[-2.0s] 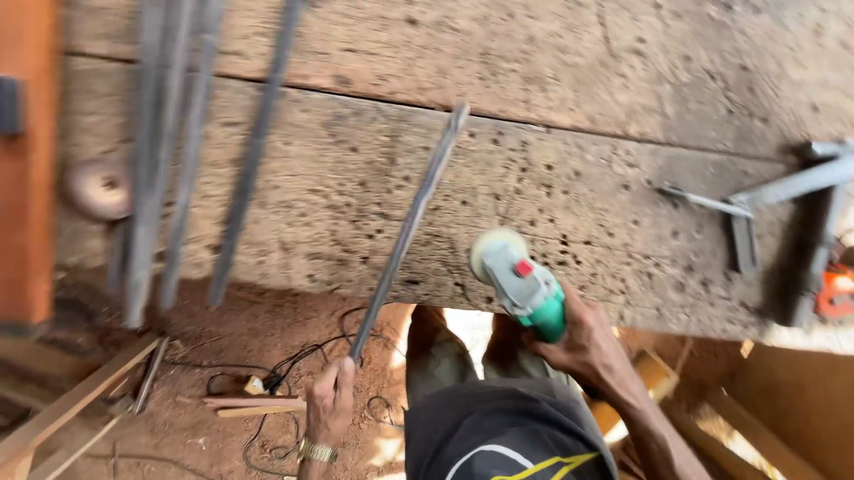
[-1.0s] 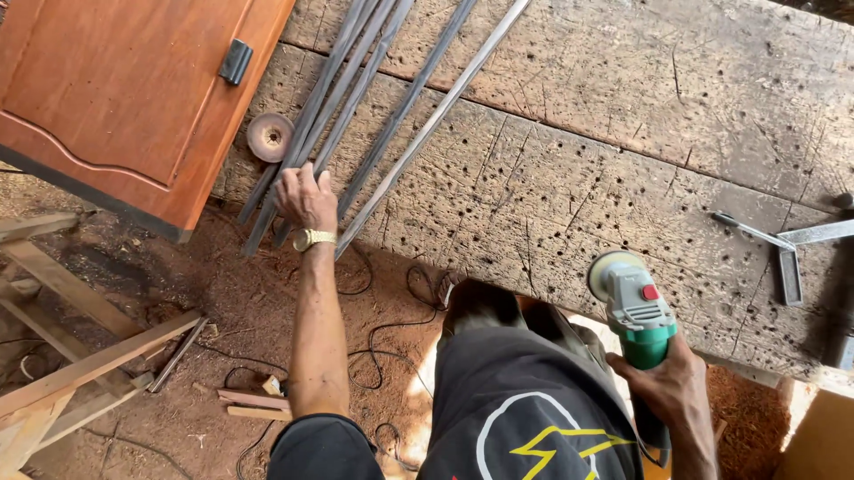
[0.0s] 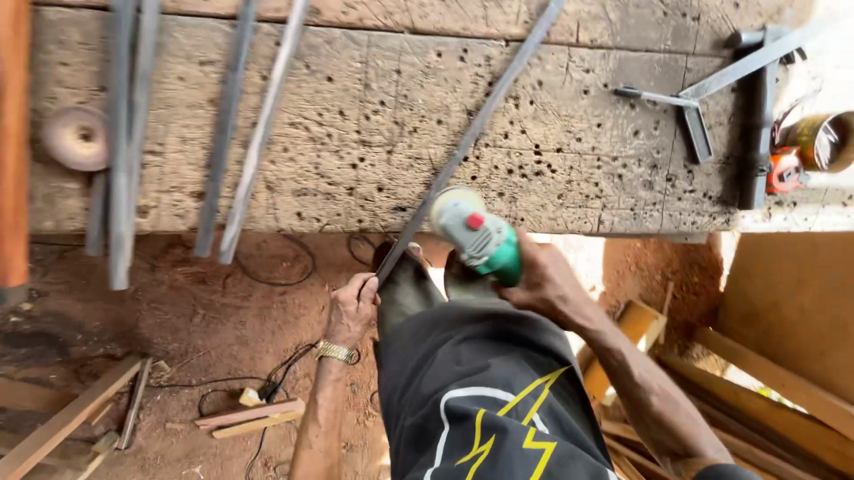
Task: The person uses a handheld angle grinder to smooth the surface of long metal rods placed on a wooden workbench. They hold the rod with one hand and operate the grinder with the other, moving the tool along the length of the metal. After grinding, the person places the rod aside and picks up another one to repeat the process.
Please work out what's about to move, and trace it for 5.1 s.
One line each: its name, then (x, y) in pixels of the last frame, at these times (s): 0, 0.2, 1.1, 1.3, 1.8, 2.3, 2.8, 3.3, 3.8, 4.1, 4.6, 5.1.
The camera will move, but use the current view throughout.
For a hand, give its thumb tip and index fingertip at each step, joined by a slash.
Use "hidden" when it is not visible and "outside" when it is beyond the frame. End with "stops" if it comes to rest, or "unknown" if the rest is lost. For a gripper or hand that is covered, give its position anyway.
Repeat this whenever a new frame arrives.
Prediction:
green and grey angle grinder: (486, 244) (462, 268) (467, 243) (479, 221) (512, 152) (553, 83) (617, 52) (507, 163) (530, 114) (500, 156) (485, 240) (628, 237)
long dark grey rod: (470, 139) (470, 152) (456, 171) (458, 166) (449, 178) (450, 175) (435, 199) (418, 225) (417, 226) (428, 222) (454, 193) (439, 58)
left hand: (376, 277)/(377, 278) (381, 287)/(382, 288) (379, 298)/(375, 296) (378, 299)/(374, 296) (368, 305)/(365, 306) (360, 311)/(356, 307) (348, 341)/(346, 344) (337, 357)/(337, 373) (337, 364)/(336, 377) (347, 359)/(347, 376) (379, 335)/(375, 358) (425, 186)/(415, 201)
right hand: (496, 284)/(507, 238) (476, 306)/(485, 262) (489, 280)/(490, 236) (499, 260)/(502, 216) (523, 193)/(527, 146) (553, 128)/(565, 73) (593, 95)/(617, 46) (531, 193)/(528, 156) (545, 151)/(545, 109) (519, 191)/(517, 148) (502, 273)/(506, 231) (602, 279)/(643, 234)

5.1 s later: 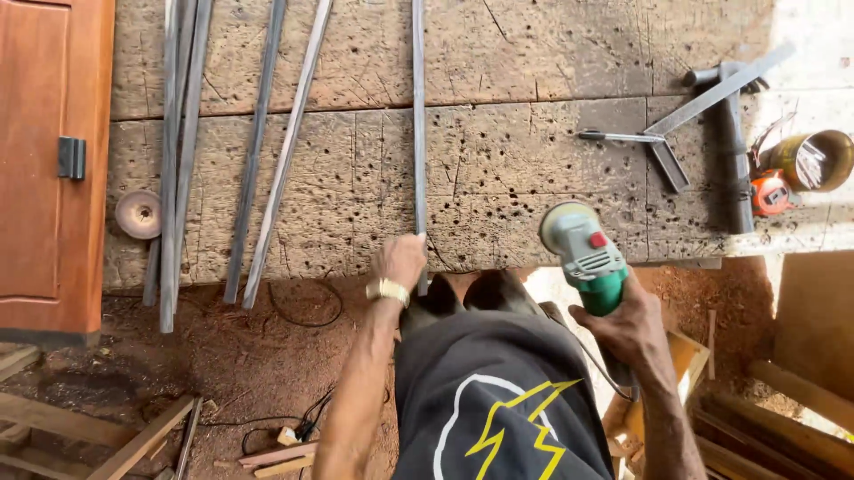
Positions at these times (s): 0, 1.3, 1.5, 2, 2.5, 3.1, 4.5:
green and grey angle grinder: (594, 268) (598, 274) (564, 255) (469, 241) (445, 278) (469, 208) (515, 245)
long dark grey rod: (419, 133) (476, 98) (464, 123) (433, 173) (440, 193) (435, 206) (211, 139)
left hand: (420, 239)/(413, 252) (437, 170)/(434, 167) (421, 211)/(391, 193) (398, 289)/(390, 295) (388, 343)/(387, 364) (390, 347)/(390, 373) (249, 264)/(250, 280)
right hand: (574, 309)/(608, 265) (569, 311)/(601, 273) (542, 296)/(570, 252) (481, 276)/(486, 235) (472, 305)/(470, 275) (492, 237)/(491, 207) (515, 296)/(526, 250)

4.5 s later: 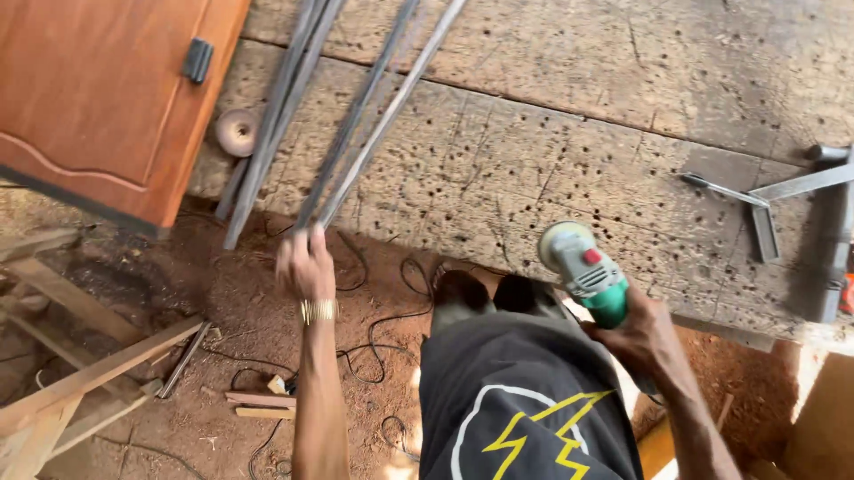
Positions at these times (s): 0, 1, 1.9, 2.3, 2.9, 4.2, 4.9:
green and grey angle grinder: (595, 281) (643, 319) (484, 304) (490, 289) (519, 234) (577, 132) (593, 112)
long dark grey rod: (358, 104) (326, 114) stops
long dark grey rod: (276, 107) (331, 124) (497, 207) (501, 201) (501, 194) (486, 217) (475, 242)
left hand: (317, 227)/(311, 243) (298, 237)/(304, 246) (433, 313)/(431, 315) (434, 320)/(434, 324) (430, 324)/(430, 329) (410, 343)/(408, 346) (407, 372)/(405, 371)
right hand: (583, 332)/(604, 290) (607, 351)/(646, 325) (503, 337)/(507, 301) (508, 326)/(514, 292) (539, 271)/(543, 237) (588, 168)/(590, 120) (595, 147)/(599, 109)

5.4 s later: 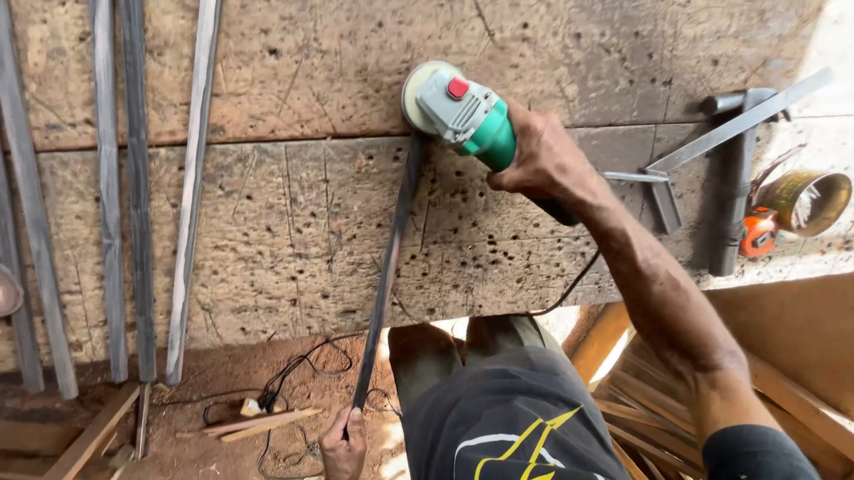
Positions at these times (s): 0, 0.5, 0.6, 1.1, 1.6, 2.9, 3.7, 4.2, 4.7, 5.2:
green and grey angle grinder: (476, 120) (423, 292) (416, 318) (568, 374) (637, 413) (452, 343) (424, 280) (451, 149) (413, 295) (520, 341)
long dark grey rod: (395, 240) (406, 220) (409, 216) (420, 212) (356, 233) (370, 210) (388, 244) (387, 249) (389, 252) (70, 302)
left hand: (355, 410)/(355, 404) (361, 399)/(364, 395) (367, 398)/(369, 392) (369, 272)/(383, 253) (355, 186)/(330, 198) (350, 352)/(350, 349) (367, 390)/(376, 404) (365, 389)/(374, 406) (362, 390)/(370, 402) (123, 301)/(119, 302)
right hand: (493, 174)/(489, 103) (461, 320)/(452, 282) (462, 345)/(450, 310) (552, 422)/(580, 368) (590, 444)/(629, 410) (461, 383)/(466, 338) (461, 315)/(451, 274) (475, 204)/(465, 140) (451, 326)/(442, 290) (507, 396)/(531, 347)

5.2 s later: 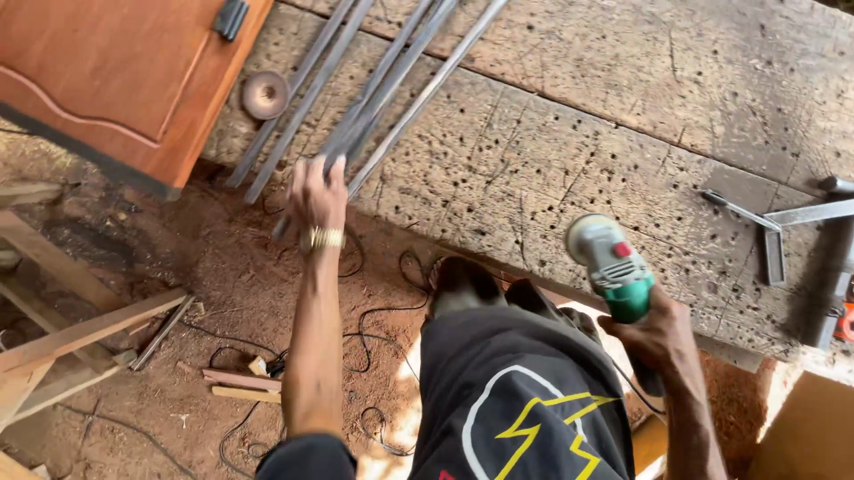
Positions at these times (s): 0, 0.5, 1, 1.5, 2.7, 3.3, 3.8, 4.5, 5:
green and grey angle grinder: (619, 277) (645, 328) (623, 307) (620, 309) (518, 266) (565, 187) (609, 108) (570, 187) (572, 150)
long dark grey rod: (380, 100) (392, 85) stops
long dark grey rod: (314, 91) (326, 85) (371, 106) (555, 173) (516, 196) (513, 198) (504, 200) (502, 200) (491, 213)
left hand: (338, 159)/(328, 164) (288, 166)/(280, 149) (329, 177)/(340, 176) (487, 290)/(480, 288) (446, 312)/(445, 320) (441, 322)/(438, 335) (430, 325)/(428, 331) (430, 322)/(426, 331) (420, 338)/(417, 349)
right hand: (597, 323)/(624, 290) (614, 365)/(649, 344) (598, 348)/(627, 313) (606, 349)/(626, 300) (540, 302)/(541, 265) (585, 222)/(580, 183) (613, 147)/(613, 113) (603, 213)/(593, 177) (598, 184)/(588, 146)

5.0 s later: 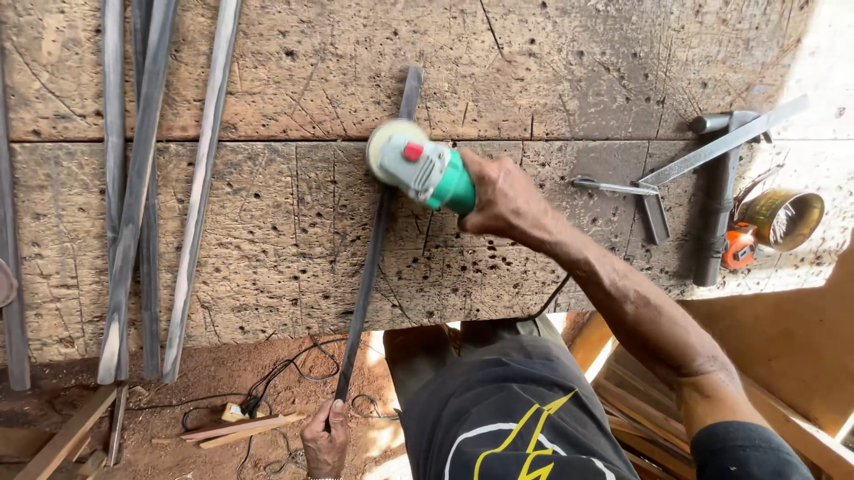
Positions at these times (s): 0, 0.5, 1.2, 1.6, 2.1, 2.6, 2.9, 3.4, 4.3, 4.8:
green and grey angle grinder: (435, 175) (433, 212) (416, 280) (457, 124) (603, 253) (637, 420) (664, 465) (572, 403) (367, 391) (395, 287)
long dark grey rod: (378, 233) (382, 245) (392, 237) (376, 243) (391, 160) (405, 180) (370, 201) (364, 203) (364, 248) (364, 261)
left hand: (339, 402)/(343, 405) (344, 410)/(348, 421) (353, 405)/(357, 410) (342, 403)/(344, 411) (391, 317)/(387, 323) (421, 159)/(412, 159) (348, 189)/(319, 202) (349, 304)/(287, 302) (334, 418)/(338, 420) (332, 416)/(337, 425)
right hand: (476, 213)/(453, 164) (474, 242)/(442, 179) (460, 311)/(444, 273) (480, 178)/(453, 110) (568, 309)/(596, 262) (591, 450)/(624, 418) outside/(642, 456) (536, 451)/(568, 402) (403, 416)/(378, 365) (431, 320)/(419, 278)

